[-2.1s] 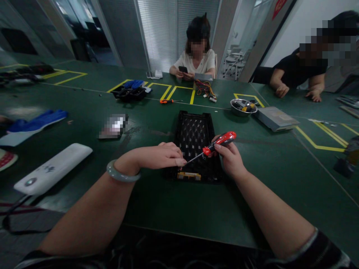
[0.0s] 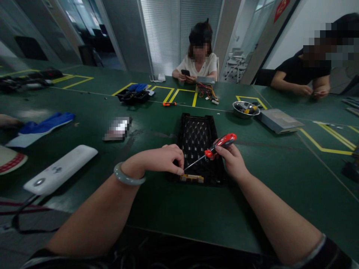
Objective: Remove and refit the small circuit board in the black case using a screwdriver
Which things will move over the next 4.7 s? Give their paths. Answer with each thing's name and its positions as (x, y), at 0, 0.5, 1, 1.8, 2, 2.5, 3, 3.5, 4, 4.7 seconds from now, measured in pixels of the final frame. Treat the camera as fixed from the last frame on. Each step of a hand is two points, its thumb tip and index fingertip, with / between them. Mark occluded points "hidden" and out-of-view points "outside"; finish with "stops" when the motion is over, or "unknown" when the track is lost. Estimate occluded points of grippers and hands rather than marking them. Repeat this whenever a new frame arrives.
left hand: (184, 174)/(180, 173) (183, 172)/(183, 170) (183, 169)/(184, 169) (184, 165)/(184, 167) (184, 165)/(183, 168) (184, 165)/(184, 168) (183, 165)/(184, 168) (184, 166)/(184, 169) (182, 169)/(181, 172) (182, 168)/(181, 171)
right hand: (215, 146)/(215, 146) (216, 147)/(216, 147) (220, 144)/(220, 144) (220, 145)/(220, 145) (219, 146)/(219, 144) (220, 151)/(219, 145) (221, 154)/(221, 147) (222, 156)/(221, 148) (220, 153)/(220, 147) (217, 158)/(217, 151)

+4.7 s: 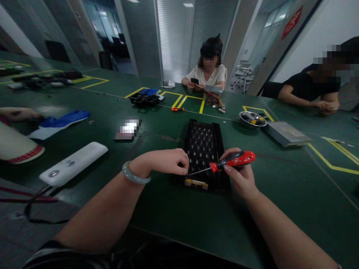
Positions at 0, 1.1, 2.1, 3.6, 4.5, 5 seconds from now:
red and black screwdriver: (224, 163) (243, 151) (223, 154) (244, 158) (236, 159) (234, 159)
left hand: (188, 173)/(186, 176) (195, 142)/(191, 146) (191, 141)/(194, 146) (197, 150)/(199, 155) (199, 156)/(200, 160) (199, 157)/(200, 161)
right hand: (224, 165)/(224, 159) (251, 146)/(245, 148) (220, 156)/(222, 152) (250, 155)/(246, 155) (245, 155)/(241, 155) (244, 157)/(240, 155)

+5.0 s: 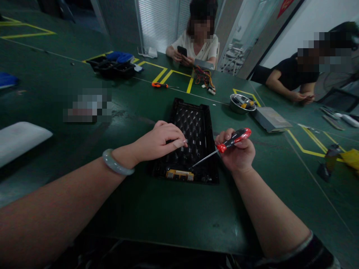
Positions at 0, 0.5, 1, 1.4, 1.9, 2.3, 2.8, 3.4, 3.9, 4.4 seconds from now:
red and black screwdriver: (225, 146) (225, 146) (226, 146) (226, 145) (229, 144) (240, 143) (243, 140) (241, 143) (245, 145) (242, 148)
left hand: (184, 143)/(186, 148) (184, 143)/(186, 148) (185, 153)/(184, 156) (186, 168)/(186, 171) (187, 171)/(190, 174) (187, 171)/(189, 173) (187, 169)/(189, 172) (188, 165)/(189, 169) (187, 160)/(185, 165) (187, 168)/(189, 173)
right hand: (236, 143)/(232, 141) (236, 143)/(231, 141) (236, 141)/(232, 141) (238, 144)/(232, 141) (239, 139)/(234, 141) (244, 146)/(242, 141) (242, 141)/(244, 135) (241, 142)/(243, 138) (246, 144)/(247, 140) (239, 149)/(239, 144)

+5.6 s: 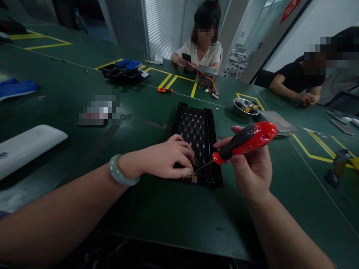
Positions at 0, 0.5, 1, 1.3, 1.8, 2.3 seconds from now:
red and black screwdriver: (236, 146) (237, 149) (237, 145) (239, 150) (257, 143) (226, 147)
left hand: (191, 173)/(193, 177) (191, 173)/(193, 177) (192, 174)/(193, 178) (191, 173)/(194, 178) (192, 172)/(193, 177) (184, 133)/(186, 142)
right hand: (231, 158)/(237, 129) (217, 162)/(233, 128) (228, 153)/(243, 121) (218, 161)/(230, 128) (249, 141)/(248, 138) (211, 150)/(217, 143)

